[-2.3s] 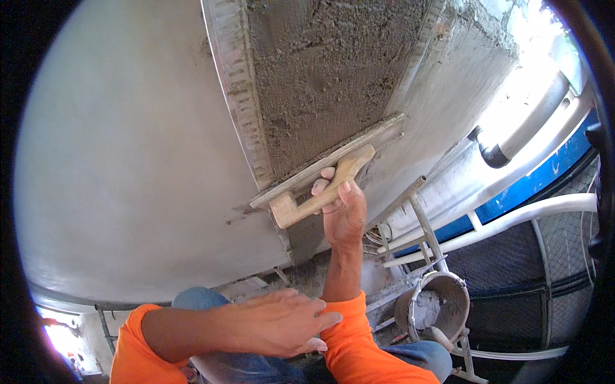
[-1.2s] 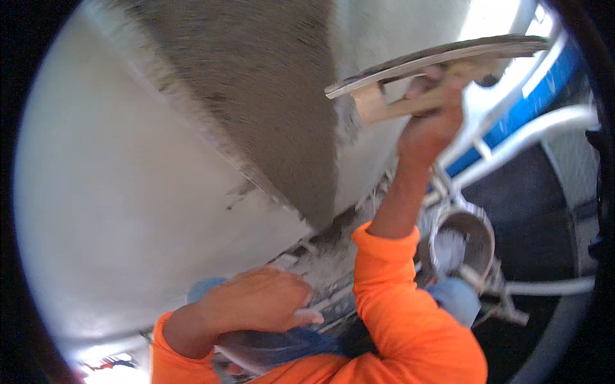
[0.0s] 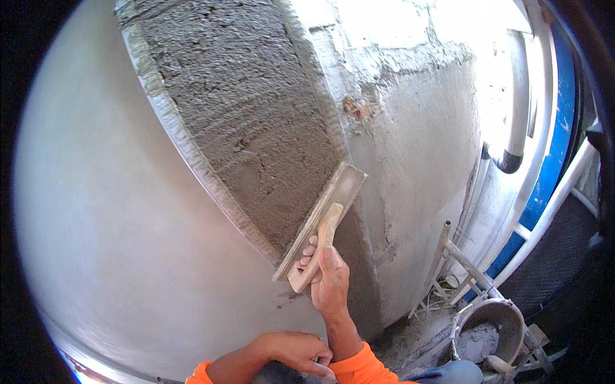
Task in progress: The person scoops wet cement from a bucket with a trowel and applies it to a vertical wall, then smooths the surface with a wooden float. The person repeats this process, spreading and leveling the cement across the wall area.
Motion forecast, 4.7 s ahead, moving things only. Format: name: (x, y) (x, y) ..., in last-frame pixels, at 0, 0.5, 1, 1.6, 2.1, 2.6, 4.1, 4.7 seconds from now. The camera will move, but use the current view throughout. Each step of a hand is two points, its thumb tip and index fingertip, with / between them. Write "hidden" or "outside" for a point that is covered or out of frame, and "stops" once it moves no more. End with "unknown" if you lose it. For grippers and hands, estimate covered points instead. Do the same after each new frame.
plastering float with wooden handle: (320, 224) (313, 202) (285, 152) (426, 63) (426, 168) (301, 204) (220, 77) (175, 23)
left hand: (332, 377)/(315, 369) (327, 380)/(317, 369) outside/(311, 379) outside/(321, 371) (351, 375)/(347, 360) (342, 379)/(350, 355) (340, 373)/(354, 348) (340, 371)/(356, 346)
right hand: (330, 247)/(312, 239) (334, 218)/(311, 214) (322, 148)/(295, 150) (425, 101)/(414, 103) (415, 208)/(429, 200) (323, 216)/(321, 200) (245, 83)/(232, 62) (197, 24)/(183, 6)

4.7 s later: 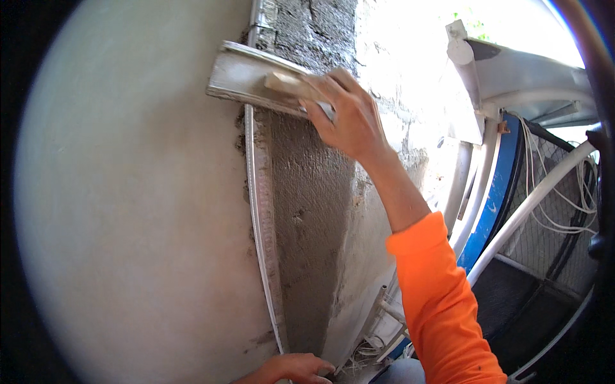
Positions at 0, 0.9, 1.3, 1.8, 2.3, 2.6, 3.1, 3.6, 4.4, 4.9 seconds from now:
plastering float with wooden handle: (290, 86) (395, 289) (396, 297) (404, 299) (400, 298) (395, 298) (395, 298) (396, 298) (384, 297) (371, 304)
left hand: outside/(333, 371) (331, 371)/(323, 363) (337, 364)/(325, 360) (344, 363)/(334, 358) (337, 369)/(332, 358) (325, 368)/(331, 352) (315, 362)/(321, 346) (316, 361)/(321, 348) unknown
right hand: (307, 103)/(306, 80) (398, 294)/(396, 297) (401, 296)/(400, 298) (409, 296)/(407, 297) (405, 295)/(402, 297) (399, 293)/(397, 296) (400, 293)/(397, 296) (400, 293)/(397, 297) (397, 285)/(390, 294) (372, 297)/(371, 301)

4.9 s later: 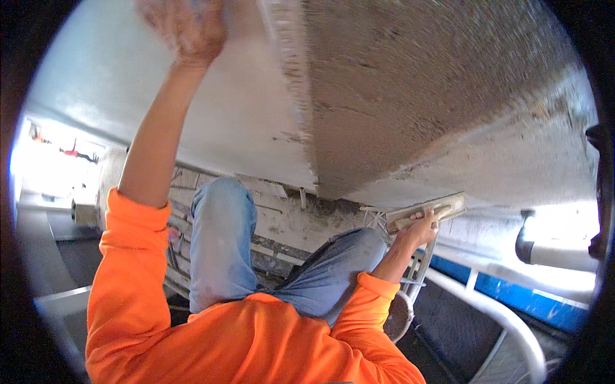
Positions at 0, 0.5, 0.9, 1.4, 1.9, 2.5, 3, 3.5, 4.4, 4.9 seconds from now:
plastering float with wooden handle: (426, 212) (443, 223) (429, 244) hidden hidden hidden hidden hidden hidden hidden
left hand: outside outside outside (232, 4)/outside (237, 8)/outside stops
right hand: (434, 209)/(429, 210) (451, 225)/(447, 223) (437, 244)/(440, 240) unknown

